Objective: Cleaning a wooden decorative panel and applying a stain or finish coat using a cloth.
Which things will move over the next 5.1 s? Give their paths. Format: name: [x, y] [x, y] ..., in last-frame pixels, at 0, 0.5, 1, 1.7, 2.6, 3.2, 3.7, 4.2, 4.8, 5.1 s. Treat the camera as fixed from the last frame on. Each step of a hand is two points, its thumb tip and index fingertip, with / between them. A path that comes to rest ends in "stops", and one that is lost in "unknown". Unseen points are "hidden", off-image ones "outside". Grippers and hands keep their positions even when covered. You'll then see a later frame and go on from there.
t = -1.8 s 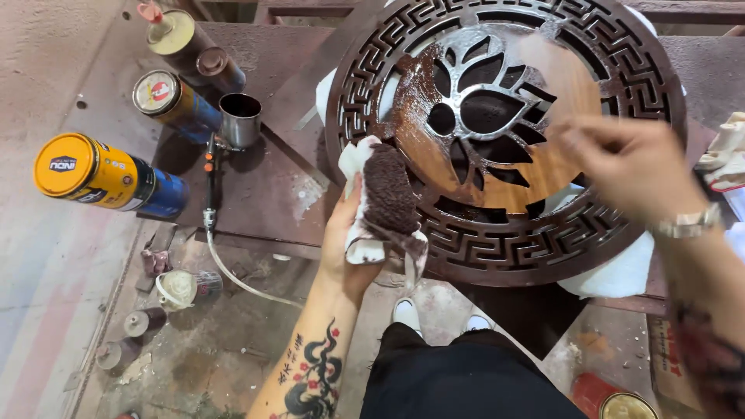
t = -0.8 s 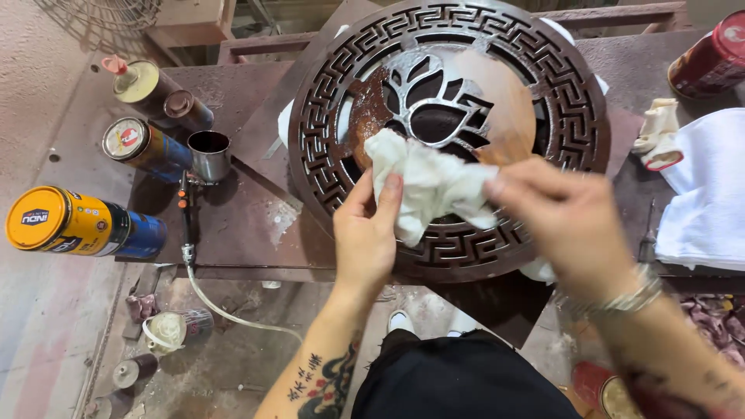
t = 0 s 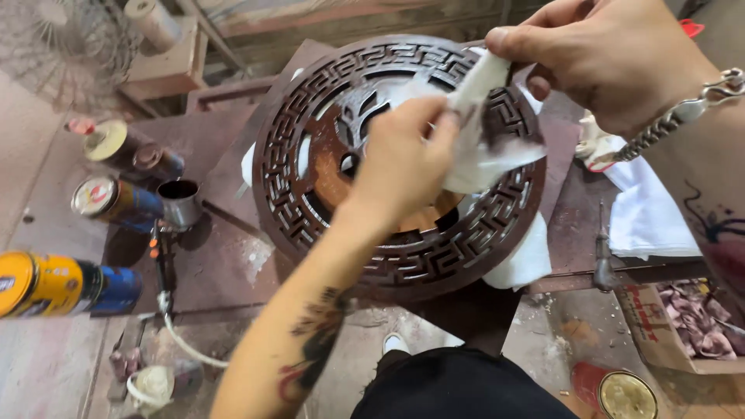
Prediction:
stained white wiping cloth: [480, 130] [465, 105] [421, 123] [390, 149] [310, 212] [306, 207] [319, 225] [323, 206] [371, 190] [342, 196]
left hand: [449, 117]/[458, 112] [413, 109]/[420, 93] [409, 33]/[433, 18] [345, 149]/[344, 115] [360, 213]/[349, 185] [351, 180]/[338, 153] [357, 217]/[360, 205] [377, 200]/[374, 186] [430, 183]/[424, 176] [398, 203]/[398, 191]
right hand: [499, 40]/[499, 53] outside/[541, 3] [458, 152]/[447, 112] [404, 90]/[380, 90] [467, 160]/[471, 138] [467, 163]/[473, 143] stops

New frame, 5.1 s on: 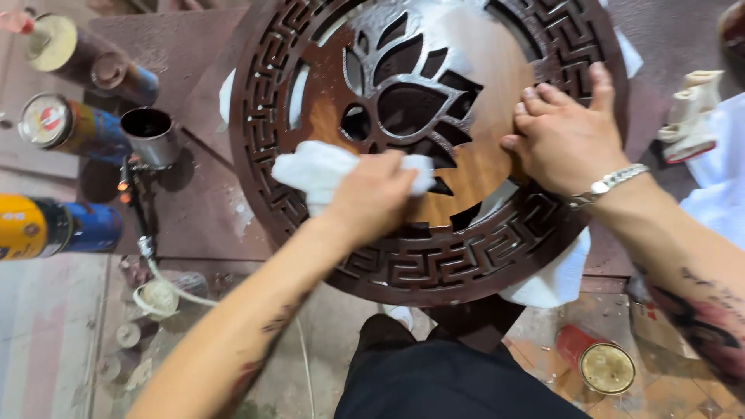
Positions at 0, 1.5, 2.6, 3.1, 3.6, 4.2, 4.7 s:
stained white wiping cloth: [343, 175] [343, 168] [351, 218] [337, 204] [332, 205] [323, 191] [324, 194]
left hand: [414, 191]/[417, 176] [419, 170]/[414, 164] [406, 221]/[407, 208] [399, 205]/[399, 192] [391, 187]/[384, 176] [379, 167]/[379, 160] [390, 175]/[386, 171]
right hand: [510, 144]/[524, 114] [504, 145]/[521, 119] [504, 145]/[522, 121] [500, 150]/[522, 131] [497, 155]/[519, 134] [495, 158]/[516, 140] [493, 156]/[517, 134]

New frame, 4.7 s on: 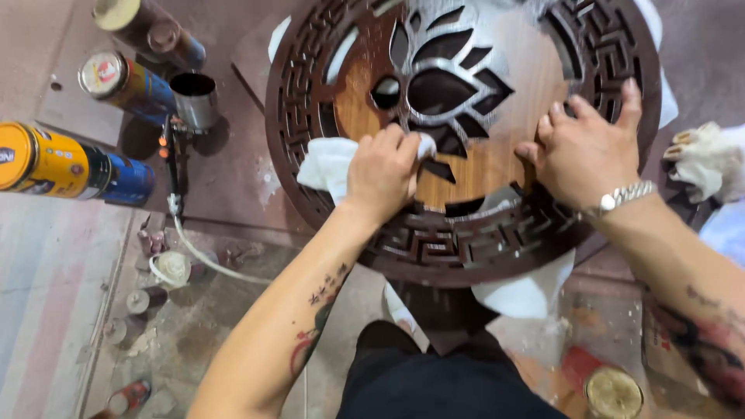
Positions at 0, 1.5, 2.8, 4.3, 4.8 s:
stained white wiping cloth: [352, 163] [327, 210] [313, 204] [282, 135] [281, 128]
round carved wooden lotus panel: [456, 98] [453, 94] [453, 97] [467, 100] [467, 108]
left hand: [417, 152]/[413, 146] [373, 192]/[384, 181] [367, 190]/[374, 185] [335, 130]/[336, 130] [341, 136]/[341, 131]
right hand: [518, 147]/[544, 129] [522, 158]/[544, 140] [521, 162]/[542, 147] [531, 170]/[551, 145] [646, 146]/[586, 114]

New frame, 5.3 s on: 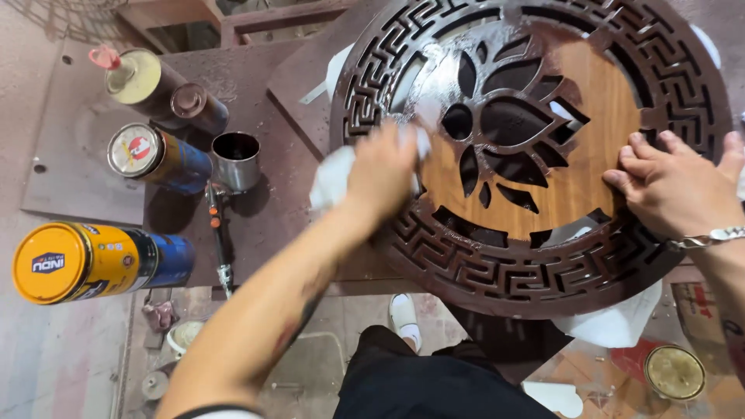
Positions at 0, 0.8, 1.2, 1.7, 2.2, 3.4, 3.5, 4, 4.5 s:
stained white wiping cloth: [361, 169] [371, 157] [371, 156] [365, 162] [370, 144] [384, 175] [383, 137] [393, 165] [388, 179]
left hand: [402, 152]/[405, 138] [360, 175]/[380, 134] [371, 173]/[380, 124] [224, 137]/[303, 103] [391, 160]/[383, 130] [408, 181]/[401, 170] [410, 136]/[400, 120] [415, 162]/[399, 161] [410, 181]/[405, 172]
right hand: [614, 182]/[628, 160] [608, 177]/[625, 153] [611, 181]/[626, 161] [608, 168]/[624, 154] [610, 178]/[629, 155] [603, 179]/[622, 159] [605, 181]/[624, 162] [601, 189]/[621, 169] [602, 195]/[631, 163]

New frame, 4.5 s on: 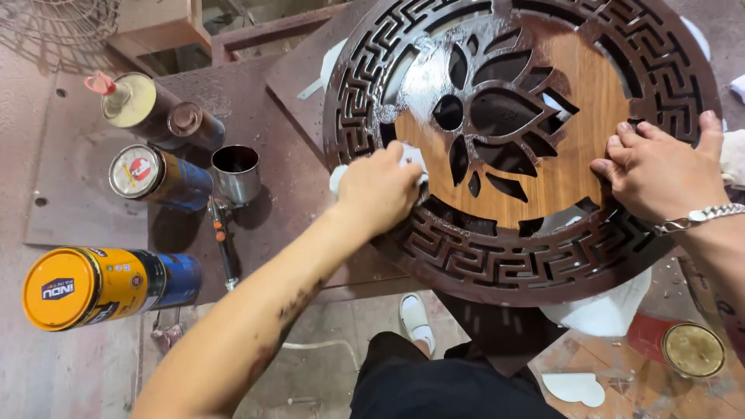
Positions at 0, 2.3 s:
stained white wiping cloth: [390, 175] [403, 117]
left hand: [412, 175]/[406, 167] [453, 121]/[415, 95]
right hand: [603, 173]/[628, 140] [726, 115]/[639, 97]

